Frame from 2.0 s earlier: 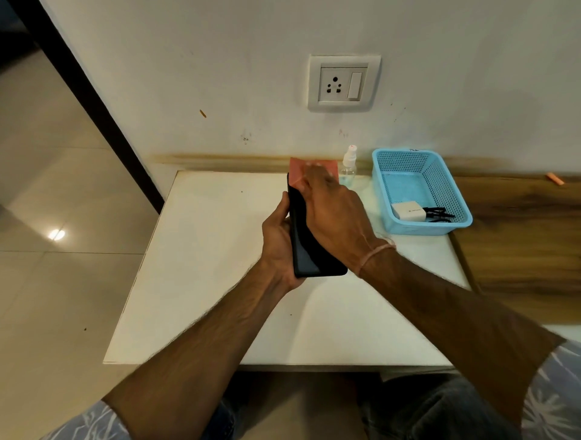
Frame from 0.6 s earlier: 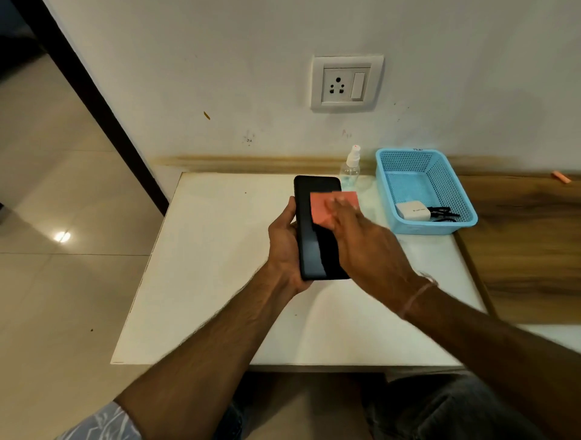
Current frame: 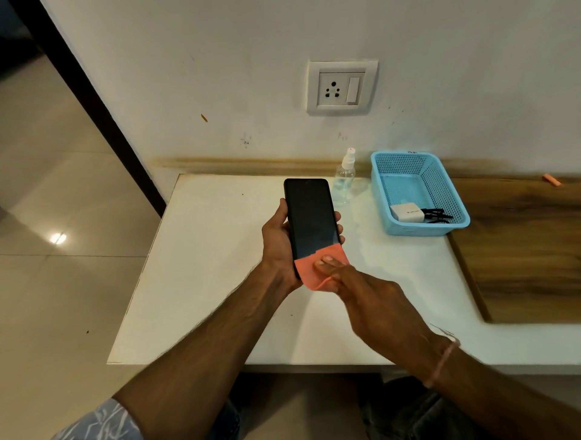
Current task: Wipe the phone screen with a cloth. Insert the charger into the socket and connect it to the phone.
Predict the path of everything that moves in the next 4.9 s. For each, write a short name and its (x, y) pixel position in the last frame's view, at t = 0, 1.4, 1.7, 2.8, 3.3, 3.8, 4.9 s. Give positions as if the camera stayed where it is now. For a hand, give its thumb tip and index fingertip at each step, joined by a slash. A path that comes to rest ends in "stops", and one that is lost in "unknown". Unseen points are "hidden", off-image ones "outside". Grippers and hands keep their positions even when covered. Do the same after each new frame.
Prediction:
black smartphone: (312, 225) (301, 222) (309, 210) (323, 205) (316, 214) (303, 225) (309, 241)
red cleaning cloth: (320, 267) hidden hidden hidden (371, 243) stops
left hand: (292, 201)/(334, 212) (280, 190)/(323, 201) (280, 175)/(322, 184) (282, 175)/(319, 184) (279, 183)/(315, 189) (273, 200)/(295, 215) (285, 224)/(290, 234)
right hand: (333, 295)/(328, 259) (348, 203)/(329, 196) (351, 196)/(335, 187) (351, 198)/(336, 191) (338, 200)/(324, 195) (320, 217)/(310, 221) (317, 224)/(317, 228)

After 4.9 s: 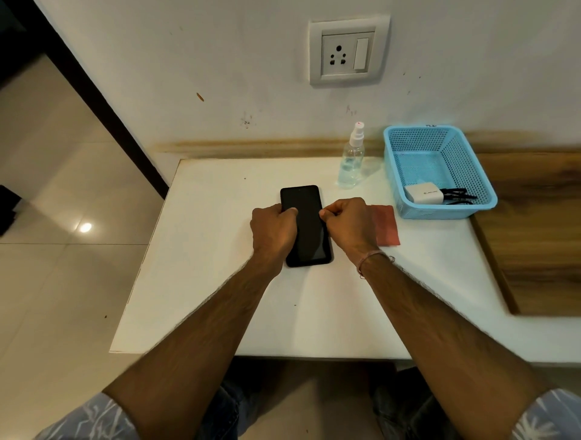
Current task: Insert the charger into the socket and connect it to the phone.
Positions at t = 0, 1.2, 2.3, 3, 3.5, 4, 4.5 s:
white charger adapter: (424, 193) (433, 192) (344, 192) (234, 165) (206, 141) (206, 126) (304, 128)
black charging cable: (458, 196) (445, 192) (376, 228) (388, 256) (400, 269) (347, 305) (335, 278)
left hand: (288, 208)/(293, 219) (415, 197)/(410, 179) (340, 194)/(329, 184) (237, 180)/(235, 156) (208, 150)/(198, 144) (205, 136)/(200, 127) (303, 138)/(297, 113)
right hand: (323, 208)/(323, 213) (435, 199)/(423, 183) (409, 214)/(401, 178) (449, 242)/(439, 241) (464, 262)/(452, 249) (467, 280)/(462, 271) (327, 133)/(330, 125)

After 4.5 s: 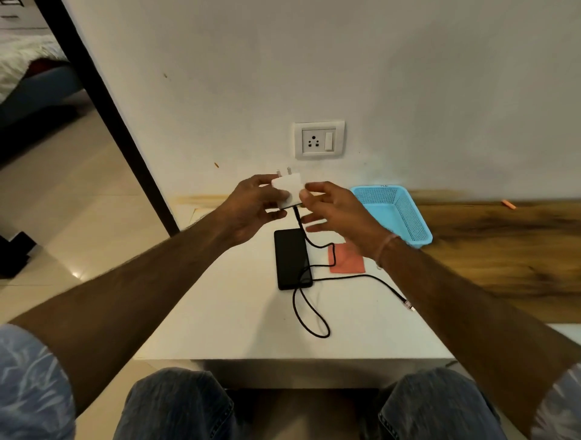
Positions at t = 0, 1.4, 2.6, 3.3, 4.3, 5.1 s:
black smartphone: (292, 259) (292, 259) (292, 259) (295, 260) (273, 241) (286, 226)
white charger adapter: (289, 190) (314, 155) stops
black charging cable: (307, 277) (308, 272) (309, 269) (318, 271) (331, 257) (312, 266)
left hand: (288, 195)/(285, 180) (313, 160)/(303, 155) (314, 149)/(304, 159) (268, 268)/(307, 250) (273, 265)/(269, 237) (305, 244)/(280, 214)
right hand: (302, 192)/(306, 188) (315, 151)/(324, 153) (314, 143)/(323, 149) (388, 306)/(408, 293) (372, 233)/(371, 234) (304, 194)/(309, 204)

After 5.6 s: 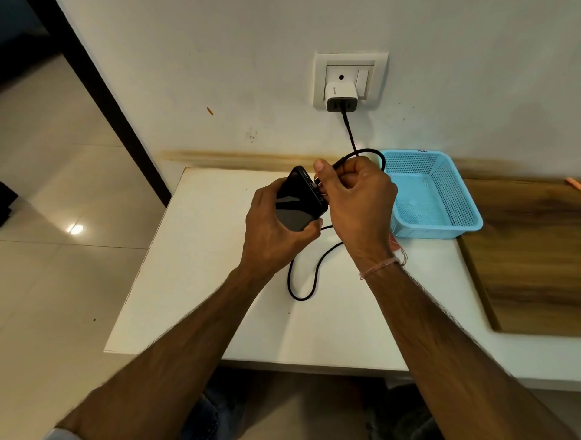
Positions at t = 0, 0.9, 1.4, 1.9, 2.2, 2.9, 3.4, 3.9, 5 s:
black smartphone: (299, 200) (296, 200) (296, 201) (301, 203) (307, 213) (257, 196) (263, 181) (264, 180) (250, 179)
black charging cable: (327, 253) (323, 254) (324, 253) (325, 253) (325, 253) (353, 234) stops
left hand: (319, 221)/(287, 181) (320, 220)/(288, 182) (324, 220)/(290, 182) (324, 225)/(294, 183) (315, 244)/(294, 194) (257, 217)/(257, 194) (260, 198)/(263, 177) (259, 197)/(272, 169) (281, 239)/(283, 213)
right hand: (320, 158)/(330, 170) (311, 161)/(324, 170) (309, 165)/(324, 172) (320, 187)/(324, 186) (332, 203)/(330, 201) (305, 223)/(306, 225) (309, 218)/(309, 220) (309, 218)/(310, 220) (372, 101)/(365, 98)

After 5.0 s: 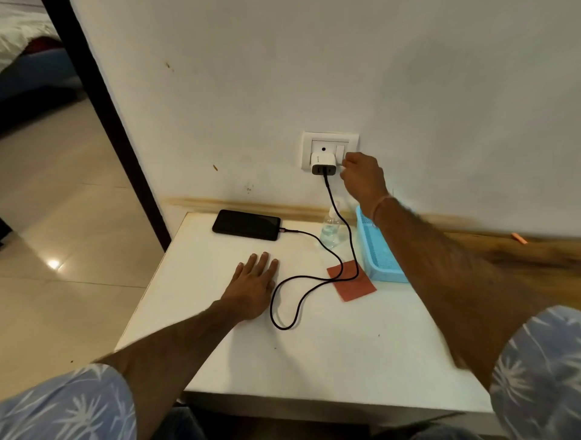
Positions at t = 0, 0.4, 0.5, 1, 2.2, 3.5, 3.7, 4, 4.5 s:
black charging cable: (329, 279) (329, 279) (329, 279) (329, 279) (266, 256) (277, 252) stops
left hand: (271, 279)/(274, 255) (271, 279)/(274, 257) (271, 279)/(274, 256) (274, 278)/(275, 258) (219, 260)/(232, 248) (236, 238)/(246, 212) stops

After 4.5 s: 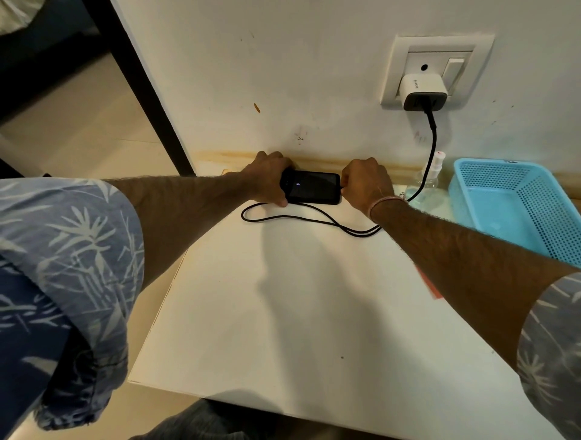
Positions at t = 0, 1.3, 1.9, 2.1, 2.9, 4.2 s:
black charging cable: (336, 223) (337, 226) (338, 227) (334, 225) (330, 210) (330, 213)
left hand: (284, 204)/(291, 171) (284, 203)/(292, 170) (283, 204)/(291, 166) (281, 207)/(280, 184) (247, 213)/(252, 213) (265, 216)/(261, 204)
right hand: (343, 189)/(344, 181) (343, 189)/(344, 183) (342, 190)/(347, 177) (327, 213)/(335, 202) (354, 208)/(350, 207) (338, 216)/(345, 202)

